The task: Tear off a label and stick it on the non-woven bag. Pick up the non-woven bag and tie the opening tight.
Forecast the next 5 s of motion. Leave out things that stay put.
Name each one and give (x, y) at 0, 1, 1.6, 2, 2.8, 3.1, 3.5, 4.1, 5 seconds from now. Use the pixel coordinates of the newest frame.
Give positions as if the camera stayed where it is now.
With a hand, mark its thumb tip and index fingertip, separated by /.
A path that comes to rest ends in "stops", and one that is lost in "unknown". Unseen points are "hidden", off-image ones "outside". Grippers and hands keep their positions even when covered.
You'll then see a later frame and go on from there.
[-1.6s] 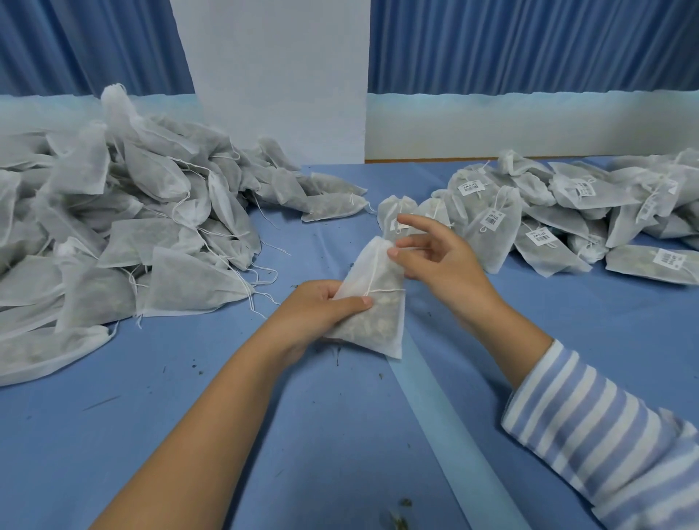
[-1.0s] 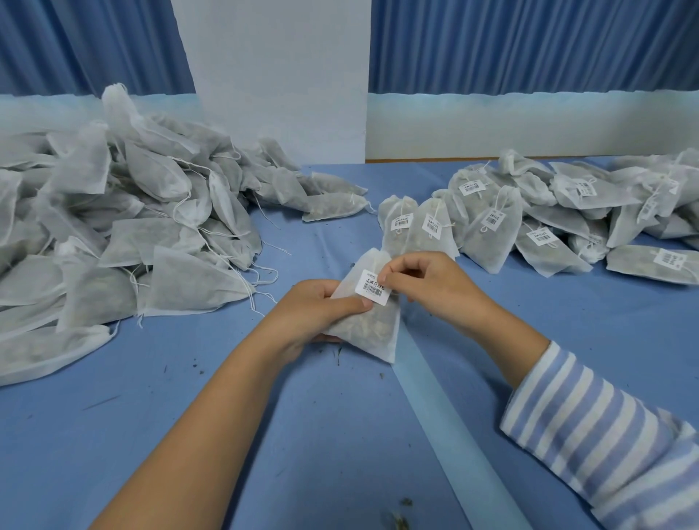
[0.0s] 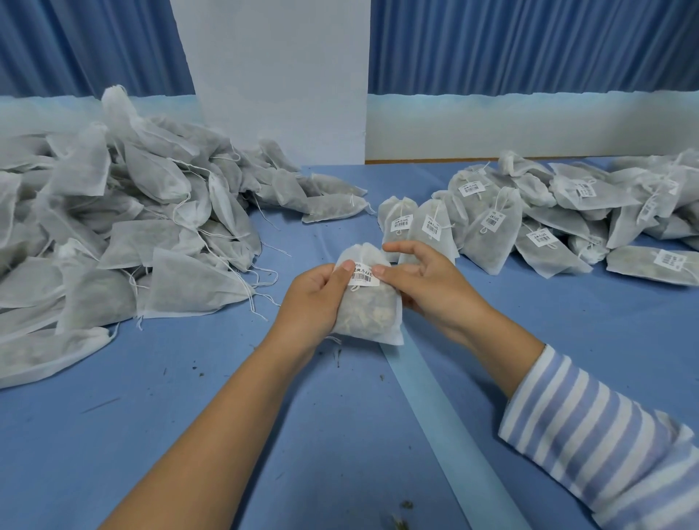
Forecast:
white non-woven drawstring bag: (368, 303) (410, 241) (413, 229) stops
white non-woven drawstring bag: (191, 285) (178, 284) (217, 289) (329, 280) (336, 312) (333, 312) (338, 341) (336, 328) (336, 330)
white barcode label: (364, 275) (413, 232) stops
left hand: (349, 262)/(361, 283) (254, 292)/(247, 274) (285, 271)/(289, 267) (342, 280)/(345, 261) (356, 273)/(363, 286) (340, 264)/(354, 255) (353, 293)/(370, 309) (352, 275)/(357, 284) (346, 288)/(352, 294)
right hand: (372, 266)/(379, 247) (418, 260)/(418, 252) (419, 259)/(416, 238) (357, 279)/(358, 267) (364, 259)/(361, 263) (356, 281)/(347, 285) (362, 278)/(357, 267) (360, 283)/(359, 289) (355, 295)/(353, 301)

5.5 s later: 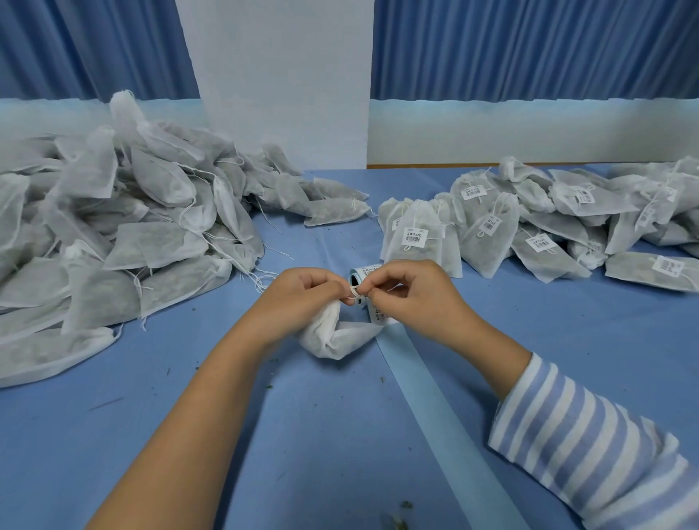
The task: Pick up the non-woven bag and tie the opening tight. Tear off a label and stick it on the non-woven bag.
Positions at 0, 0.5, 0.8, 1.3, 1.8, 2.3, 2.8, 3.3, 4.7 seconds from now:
white non-woven drawstring bag: (334, 337) (334, 338) (341, 348) (338, 345) (343, 345) (338, 336) (368, 320) (323, 282) (352, 318)
white barcode label: (383, 314) (383, 314) (383, 314) (383, 314) hidden hidden hidden hidden (385, 340)
left hand: (347, 290)/(360, 296) (351, 287)/(359, 295) (348, 295)/(372, 296) (351, 288)/(357, 296) (355, 283)/(358, 289) (339, 264)/(340, 270) (370, 337)/(367, 316) (293, 249)/(302, 269) (349, 303)/(359, 304)
right hand: (373, 293)/(358, 292) (361, 292)/(357, 290) (363, 288)/(361, 289) (375, 270)/(375, 275) (381, 276)/(368, 276) (370, 269)/(370, 275) (418, 238)/(416, 238) (354, 286)/(350, 290) (385, 336)/(374, 335)

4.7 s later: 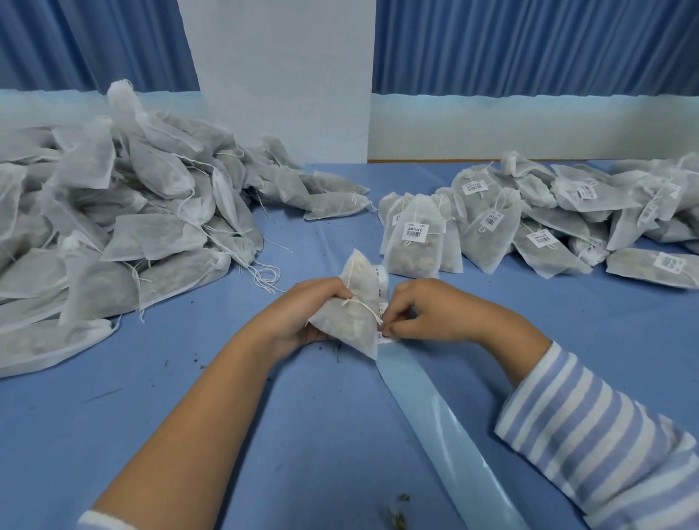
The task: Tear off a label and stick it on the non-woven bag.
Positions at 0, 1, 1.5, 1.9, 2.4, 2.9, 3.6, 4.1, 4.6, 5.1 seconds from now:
white non-woven drawstring bag: (352, 311) (348, 309) (347, 310) (349, 310) (349, 310) (347, 309) (379, 318) (361, 303) (364, 313) (370, 287)
white barcode label: (384, 334) (382, 332) (382, 339) (382, 340) (386, 325) (388, 328) (390, 233) (378, 273) (371, 297) (368, 272)
left hand: (349, 296)/(359, 298) (343, 299)/(358, 299) (343, 299)/(359, 300) (345, 298)/(361, 300) (345, 299)/(361, 300) (343, 298)/(360, 298) (380, 319)/(385, 305) (360, 300)/(363, 296) (372, 286)/(371, 295) (351, 258)/(360, 270)
right hand: (385, 330)/(373, 329) (380, 332)/(374, 323) (379, 330)/(373, 327) (378, 333)/(374, 332) (380, 328)/(375, 324) (392, 326)/(391, 324) (381, 260)/(397, 223) (384, 262)/(382, 264) (369, 291)/(375, 289) (369, 266)/(376, 252)

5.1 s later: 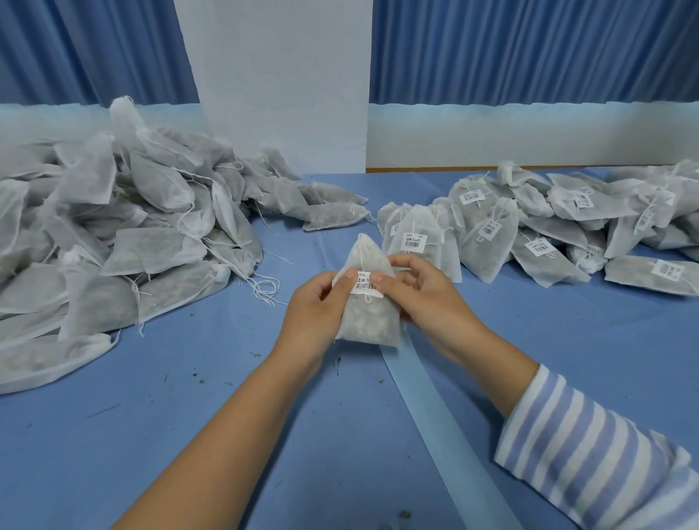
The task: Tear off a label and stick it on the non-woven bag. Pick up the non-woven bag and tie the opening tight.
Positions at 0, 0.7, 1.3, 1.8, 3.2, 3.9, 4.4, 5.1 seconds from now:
white non-woven drawstring bag: (368, 301) (401, 243) (401, 250) (394, 241) stops
white non-woven drawstring bag: (230, 216) (230, 216) (234, 216) (268, 301) (324, 327) (324, 332) stops
white barcode label: (367, 284) (401, 245) stops
left hand: (349, 270)/(359, 282) (252, 266)/(256, 287) (253, 255)/(260, 274) (367, 292)/(354, 309) (342, 278)/(362, 262) (346, 285)/(354, 305) (349, 276)/(355, 291) (350, 287)/(352, 302)
right hand: (368, 278)/(375, 264) (409, 266)/(399, 256) (400, 272)/(391, 259) (359, 308)/(347, 312) (355, 291)/(351, 298) (364, 287)/(365, 285) (367, 288)/(368, 292) (360, 295)/(350, 299)

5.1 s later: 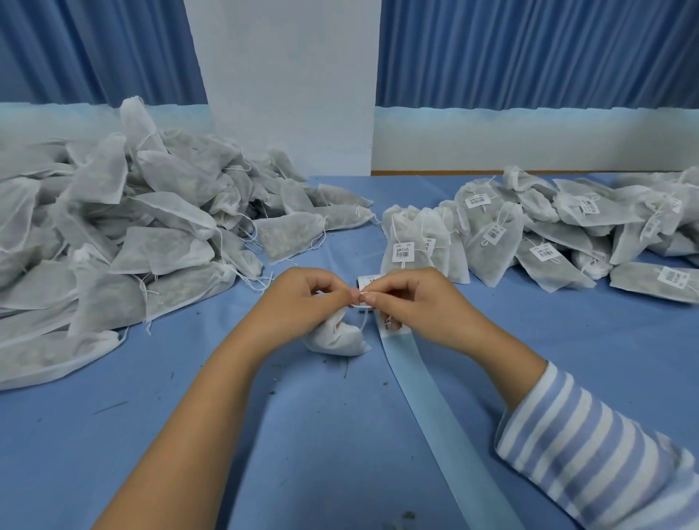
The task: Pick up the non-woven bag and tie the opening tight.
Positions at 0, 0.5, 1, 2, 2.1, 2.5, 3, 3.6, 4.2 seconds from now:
white non-woven drawstring bag: (336, 334) (335, 332) (335, 335) (340, 342) (342, 345) (344, 341) (344, 320) (341, 293) (346, 345)
white barcode label: (393, 326) (393, 326) (393, 326) (393, 326) (393, 326) (393, 326) (393, 326) (391, 335) (388, 342)
left hand: (356, 289)/(358, 304) (353, 285)/(361, 290) (350, 288)/(358, 302) (357, 288)/(363, 301) (364, 284)/(369, 300) (351, 274)/(354, 282) (356, 301)/(350, 311) (352, 266)/(353, 274) (360, 325)/(369, 322)
right hand: (365, 297)/(355, 301) (369, 296)/(358, 295) (373, 300)/(361, 295) (381, 267)/(381, 271) (394, 260)/(394, 266) (390, 271)/(384, 276) (421, 241)/(414, 247) (358, 297)/(356, 296) (390, 347)/(391, 340)

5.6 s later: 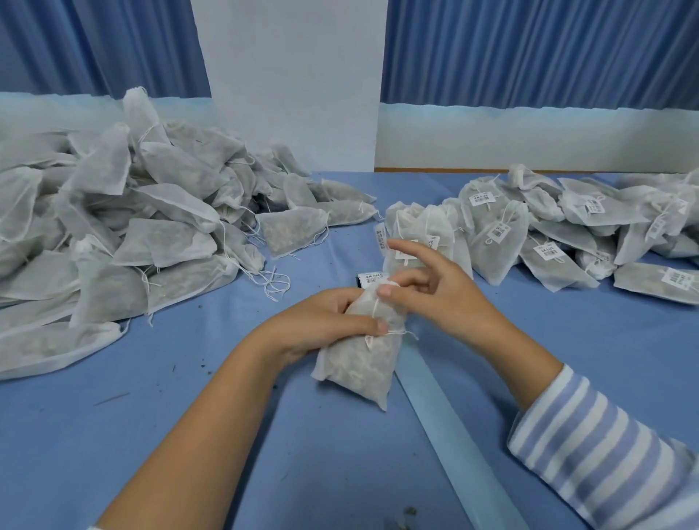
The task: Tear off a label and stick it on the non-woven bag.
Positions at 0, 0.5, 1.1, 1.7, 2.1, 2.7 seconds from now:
white non-woven drawstring bag: (364, 348) (371, 322) (372, 330) (378, 303) (382, 301) (434, 258)
white barcode label: (382, 236) (411, 235) (380, 296) (382, 279) (378, 273) (435, 243)
left hand: (387, 329)/(388, 320) (382, 309)/(374, 311) (384, 316)/(384, 306) (367, 262)/(379, 280) (363, 257)/(376, 279) (352, 269)/(366, 282)
right hand: (379, 289)/(383, 244) (412, 249)/(414, 237) (385, 287)/(383, 291) (386, 269)/(387, 274) (384, 276)/(373, 280) (441, 253)/(441, 245)

